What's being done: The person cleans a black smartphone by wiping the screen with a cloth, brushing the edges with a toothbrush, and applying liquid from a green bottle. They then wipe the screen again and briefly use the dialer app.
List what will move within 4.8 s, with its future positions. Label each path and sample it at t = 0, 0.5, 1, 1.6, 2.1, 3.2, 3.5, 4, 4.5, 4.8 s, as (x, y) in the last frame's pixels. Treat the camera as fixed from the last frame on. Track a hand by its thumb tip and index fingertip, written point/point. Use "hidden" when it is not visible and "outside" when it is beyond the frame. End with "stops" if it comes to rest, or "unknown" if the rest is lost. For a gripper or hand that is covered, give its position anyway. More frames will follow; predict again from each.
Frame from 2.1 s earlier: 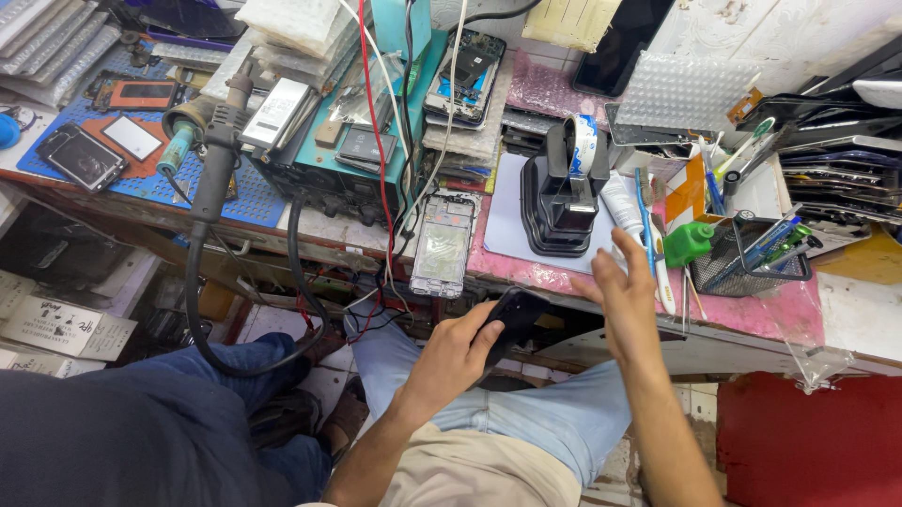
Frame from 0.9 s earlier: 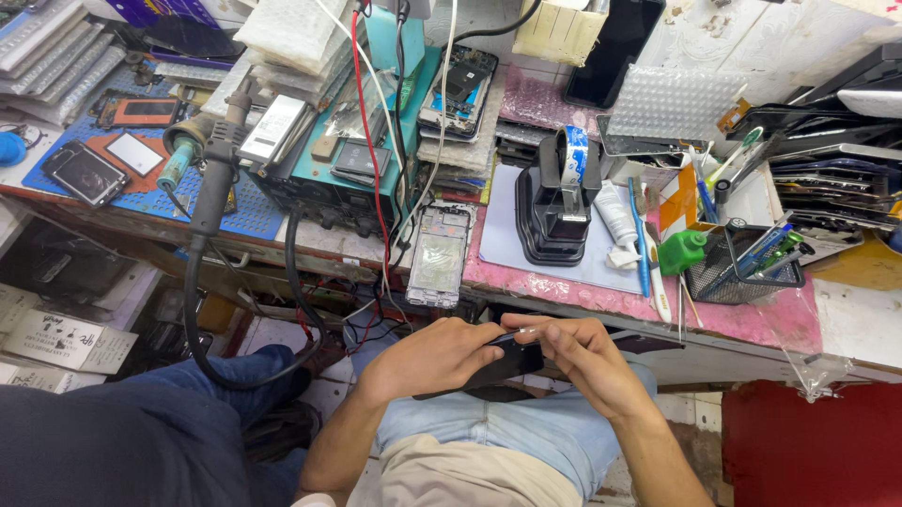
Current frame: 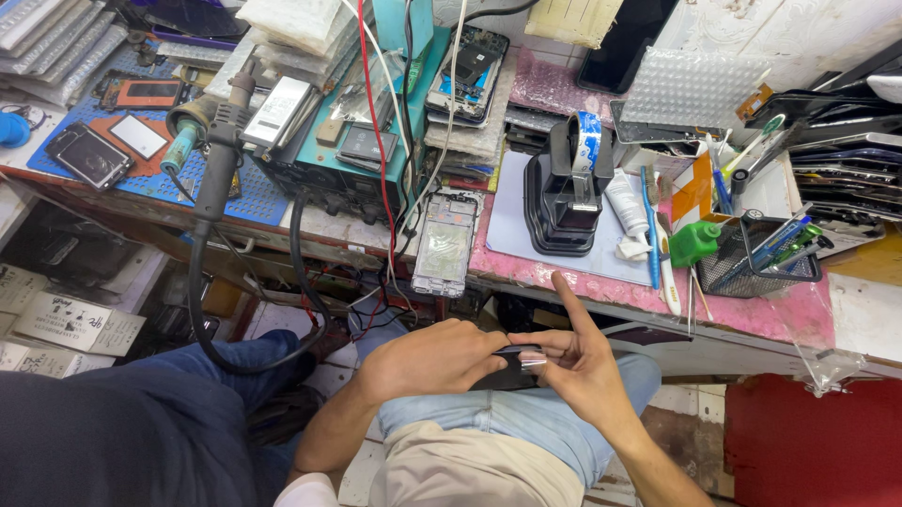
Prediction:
black smartphone: (496, 369) (479, 307) (458, 316) (452, 352) (459, 338) (487, 314) (489, 326) (488, 327) (499, 334) (505, 338)
left hand: (504, 373)/(501, 352) (475, 318)/(419, 270) (473, 320)/(467, 305) (463, 369)/(471, 349) (463, 347)/(461, 327) (466, 318)/(491, 306) (503, 333)/(497, 323) (504, 332)/(493, 319) (514, 348)/(506, 334) (519, 351)/(511, 334)
right hand: (529, 360)/(562, 282) (555, 334)/(588, 289) (539, 340)/(536, 307) (525, 386)/(501, 340) (499, 370)/(485, 340) (543, 378)/(572, 334) (526, 373)/(522, 357) (525, 365)/(519, 365) (528, 357)/(518, 358) (528, 362)/(514, 348)

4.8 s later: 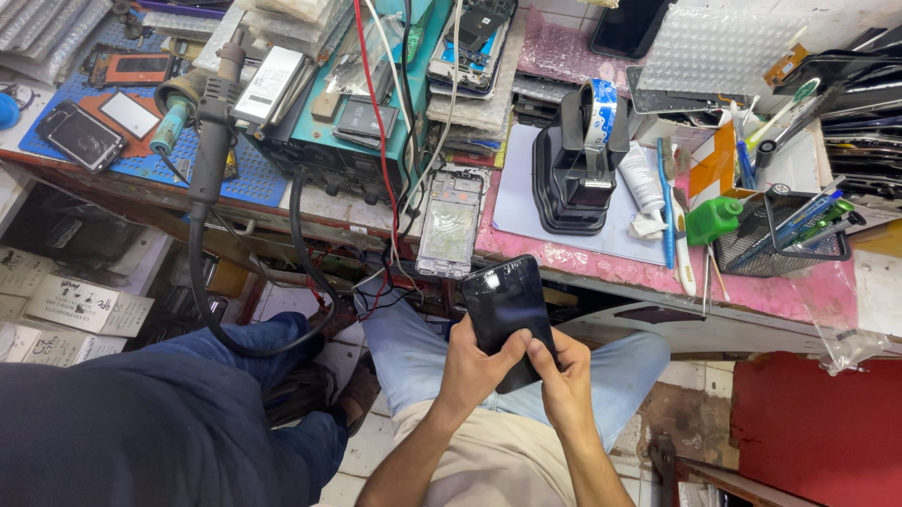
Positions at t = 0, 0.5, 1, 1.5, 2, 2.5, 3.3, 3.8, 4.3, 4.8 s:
black smartphone: (510, 321) (516, 323) (513, 319) (514, 313) (515, 316) (517, 318) (522, 330) stops
left hand: (525, 334)/(516, 317) (521, 319)/(525, 316) (520, 304)/(509, 281) (524, 300)/(518, 270) (525, 303)/(520, 271) (531, 305)/(526, 267) (540, 317)/(534, 284) (542, 322)/(535, 294) stops
right hand: (534, 345)/(520, 330) (539, 338)/(525, 352) (532, 305)/(529, 284) (542, 295)/(530, 275) (539, 301)/(533, 278) (542, 302)/(541, 280) (545, 304)/(544, 286) (548, 307)/(550, 293) (549, 301)/(551, 294) (553, 301)/(559, 293)

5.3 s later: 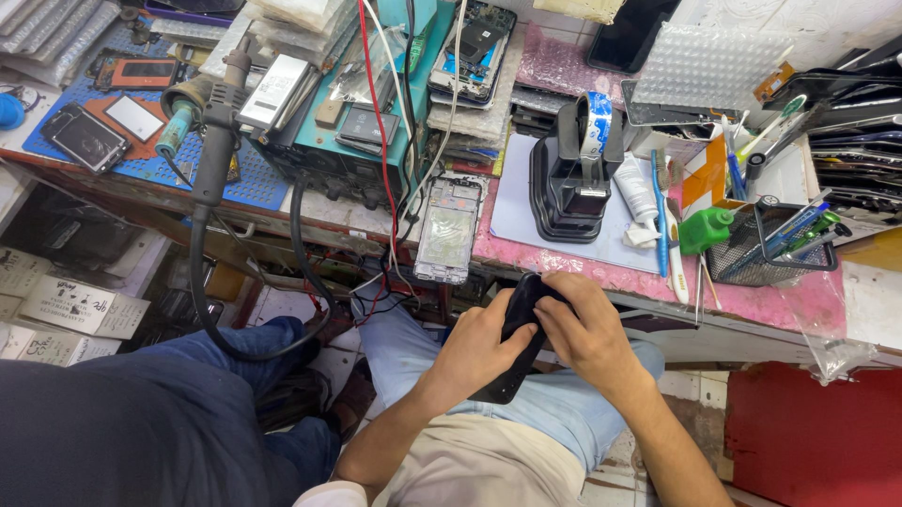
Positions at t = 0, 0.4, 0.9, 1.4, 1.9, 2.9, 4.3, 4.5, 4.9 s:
black smartphone: (513, 337) (519, 327) (511, 325) (530, 306) (542, 304) (555, 294) (576, 256) (570, 256) (535, 290)
small dark strip: hidden hidden hidden hidden hidden (582, 443) (467, 429) stops
left hand: (532, 328)/(524, 298) (529, 333)/(521, 299) (521, 316)/(511, 284) (520, 282)/(512, 246) (526, 278)/(534, 262) (561, 443)/(559, 431) (532, 309)/(542, 279) (536, 313)/(550, 285) (486, 262)/(557, 265)
right hand: (539, 314)/(544, 299) (540, 320)/(545, 300) (545, 316)/(556, 305) (527, 328)/(539, 285) (535, 324)/(548, 289) (557, 307)/(558, 281) (629, 249)/(618, 225) (625, 232)/(606, 221) (590, 256)/(588, 236)

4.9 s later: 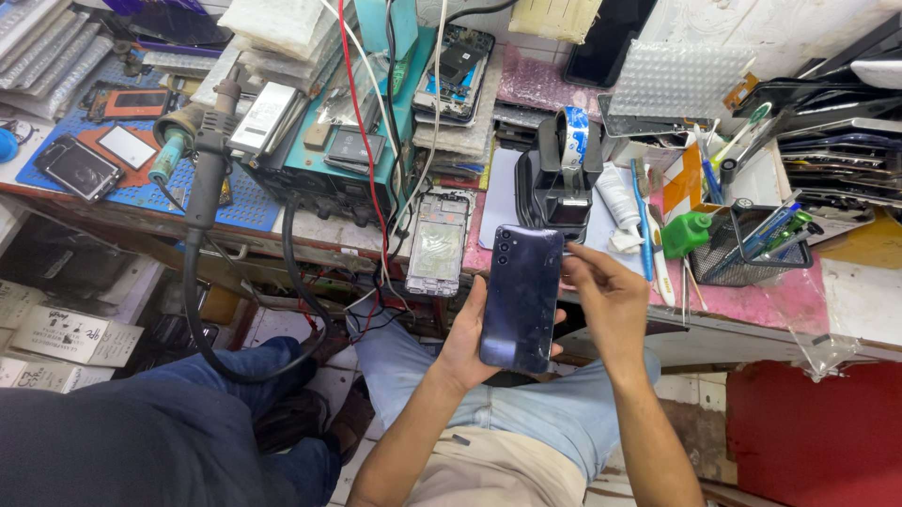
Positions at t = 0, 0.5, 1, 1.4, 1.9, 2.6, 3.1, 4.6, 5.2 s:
small green bottle: (685, 234) (690, 235) (704, 254) (716, 254) (721, 250) (715, 251) (712, 268) (685, 243) (685, 243)
small white cloth: (624, 241) (624, 241) (624, 241) (624, 241) (624, 241) (624, 241) (624, 241) (597, 250) (533, 299)
left hand: (473, 273)/(542, 274) (469, 275)/(537, 277) (467, 276)/(534, 277) (464, 268)/(532, 273) (467, 267)/(535, 270) (470, 269)/(539, 272) (472, 271)/(542, 275) (504, 268)/(552, 271) (504, 273)/(536, 274)
right hand: (573, 264)/(571, 245) (662, 236)/(712, 228) (694, 275)/(705, 247) (700, 268)/(695, 243) (698, 255)/(702, 235) (692, 253)/(694, 234) (698, 279)/(726, 255) (605, 259)/(611, 248) (533, 340)/(531, 308)

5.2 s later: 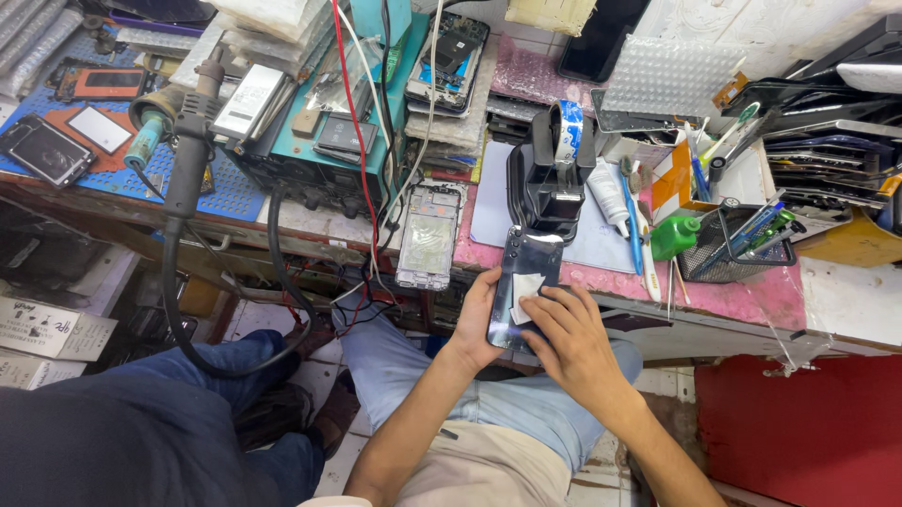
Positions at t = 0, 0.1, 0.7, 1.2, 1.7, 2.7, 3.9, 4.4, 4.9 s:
black smartphone: (526, 290) (525, 291) (528, 290) (486, 278) (477, 267) (481, 269) (488, 286) (484, 277) (489, 291)
small white cloth: (526, 296) (524, 294) (514, 312) (505, 304) (493, 303) (487, 234) (496, 247) (496, 300) (503, 270)
left hand: (496, 269)/(528, 270) (498, 269)/(531, 269) (500, 274)/(546, 278) (459, 273)/(508, 257) (447, 275)/(492, 245) (461, 282)/(488, 250) (472, 299)/(484, 253) (459, 287)/(485, 257) (463, 294)/(491, 266)
right hand: (526, 336)/(524, 305) (521, 350)/(522, 303) (507, 390)/(519, 318) (482, 386)/(508, 307) (479, 381)/(502, 297) (473, 326)/(487, 242) (470, 332)/(489, 251) (472, 382)/(487, 307) (478, 354)/(502, 278)

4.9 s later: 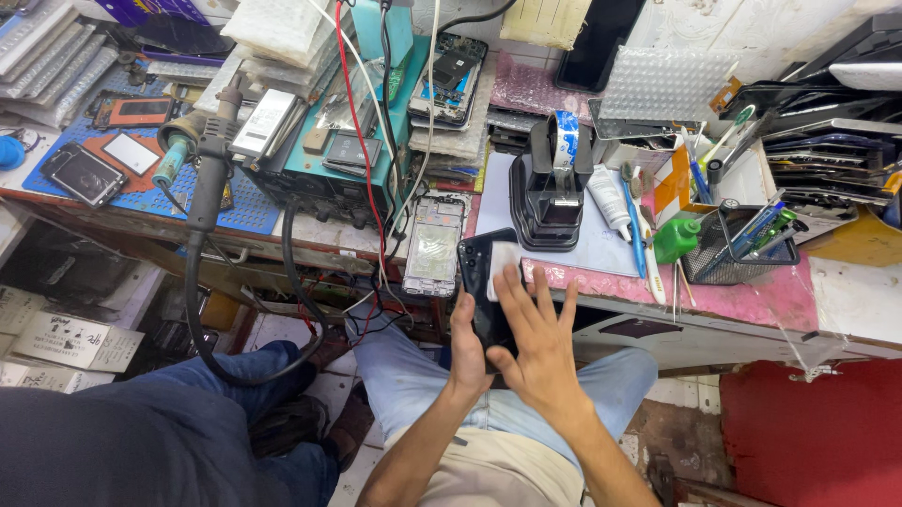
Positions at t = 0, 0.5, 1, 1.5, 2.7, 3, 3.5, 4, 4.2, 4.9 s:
black smartphone: (490, 290) (487, 290) (479, 281) (476, 277) (488, 295) (493, 292) (487, 302) (483, 309) (468, 297) (480, 304)
small white cloth: (503, 269) (499, 257) (513, 288) (499, 315) (490, 249) (482, 271) (497, 246) (495, 251) (482, 301) (497, 266)
left hand: (465, 294)/(493, 267) (457, 289)/(489, 263) (445, 274)/(479, 254) (444, 270)/(496, 257) (452, 288)/(497, 268) (451, 287)/(495, 269) (455, 293)/(492, 271) (449, 302)/(487, 280) (430, 291)/(485, 273) (447, 296)/(488, 278)
right hand: (480, 350)/(502, 277) (474, 348)/(498, 266) (486, 374)/(507, 298) (484, 396)/(494, 320) (465, 330)/(484, 261) (461, 350)/(478, 279) (465, 323)/(494, 253) (463, 330)/(490, 261) (454, 376)/(476, 303) (471, 340)/(491, 278)

